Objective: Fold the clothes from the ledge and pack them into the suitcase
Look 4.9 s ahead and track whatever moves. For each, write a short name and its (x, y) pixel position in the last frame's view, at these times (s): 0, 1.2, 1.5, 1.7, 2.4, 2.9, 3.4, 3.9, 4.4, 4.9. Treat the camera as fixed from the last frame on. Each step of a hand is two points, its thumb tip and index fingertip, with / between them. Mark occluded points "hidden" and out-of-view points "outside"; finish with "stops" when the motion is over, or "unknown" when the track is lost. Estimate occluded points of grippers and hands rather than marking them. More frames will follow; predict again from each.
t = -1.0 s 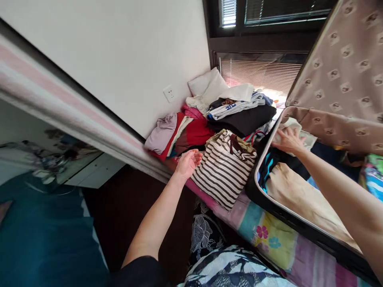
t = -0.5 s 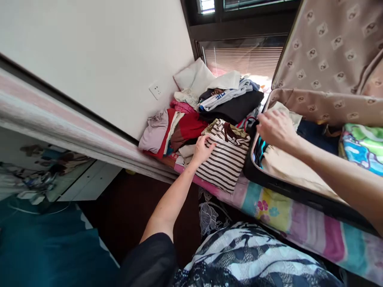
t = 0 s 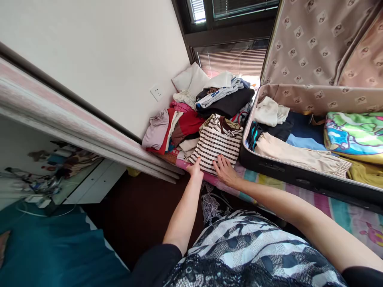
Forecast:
white shirt with dark stripes: (217, 146) (297, 65) (365, 77) (341, 96) (300, 128) (307, 126) (313, 129) stops
dark gray garment: hidden (219, 139) (219, 139) (219, 139) (219, 139) (219, 139) (220, 147) (223, 143) (220, 141) (214, 143)
left hand: (202, 156)/(197, 157) (254, 96)/(264, 102) unknown
right hand: (219, 171)/(214, 161) (324, 84)/(321, 71) outside/(370, 85) unknown

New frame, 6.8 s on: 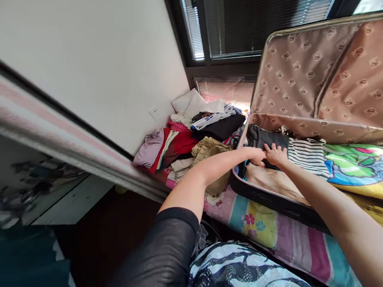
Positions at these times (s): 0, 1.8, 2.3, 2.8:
dark gray garment: (267, 144) (260, 149) stops
khaki shorts: (211, 159) (202, 170) (207, 200) (206, 198)
right hand: (263, 151)/(265, 146) (194, 172)/(200, 164) (211, 210)/(208, 205) (187, 223)/(195, 198)

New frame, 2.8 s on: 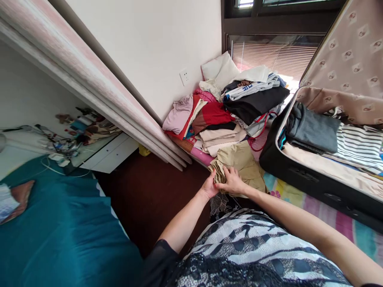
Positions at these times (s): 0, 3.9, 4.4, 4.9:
khaki shorts: (238, 168) (303, 146) (305, 150) (305, 152)
left hand: (217, 167)/(225, 168) (312, 161)/(314, 157) (221, 137)/(223, 134) (260, 149)/(261, 134)
right hand: (215, 186)/(221, 167) (296, 155)/(292, 145) (291, 140)/(291, 131) (282, 139)/(290, 130)

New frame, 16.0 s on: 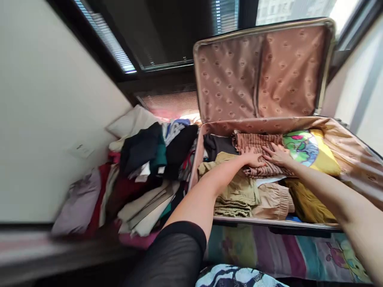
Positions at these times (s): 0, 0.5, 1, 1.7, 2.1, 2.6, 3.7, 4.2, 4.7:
navy blue garment: (140, 148) (145, 144) (141, 141) (123, 143) (153, 150) (244, 152) (270, 154) (268, 157) (268, 157)
small white garment: (142, 171) (142, 171) (142, 171) (142, 171) (142, 171) (142, 171) (142, 171) (140, 162) (138, 156)
left hand: (268, 166)/(262, 154) (157, 158)/(139, 142) (121, 141)/(130, 144) (90, 139)/(109, 140) (117, 125)/(133, 135) (226, 130)/(224, 133) (253, 172)/(256, 159) unknown

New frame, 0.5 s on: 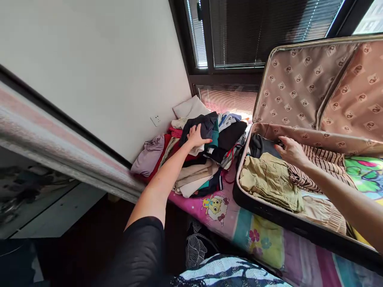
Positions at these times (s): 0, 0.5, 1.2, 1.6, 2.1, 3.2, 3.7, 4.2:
navy blue garment: (199, 128) (195, 125) (188, 122) (226, 131) (313, 152) (322, 170) stops
small white garment: (196, 150) (196, 150) (196, 150) (196, 150) (196, 150) (196, 150) (196, 142) (195, 135)
left hand: (210, 140)/(200, 124) (190, 120)/(191, 124) (178, 112)/(184, 117) (212, 105)/(218, 115) (295, 129)/(290, 132) (303, 178)/(307, 168) unknown
right hand: (274, 146)/(274, 140) (239, 147)/(237, 143) (231, 148)/(230, 143) (237, 140)/(252, 99) (324, 147)/(320, 137) (339, 161)/(346, 156) (248, 146)/(246, 140) (239, 152)/(236, 146)

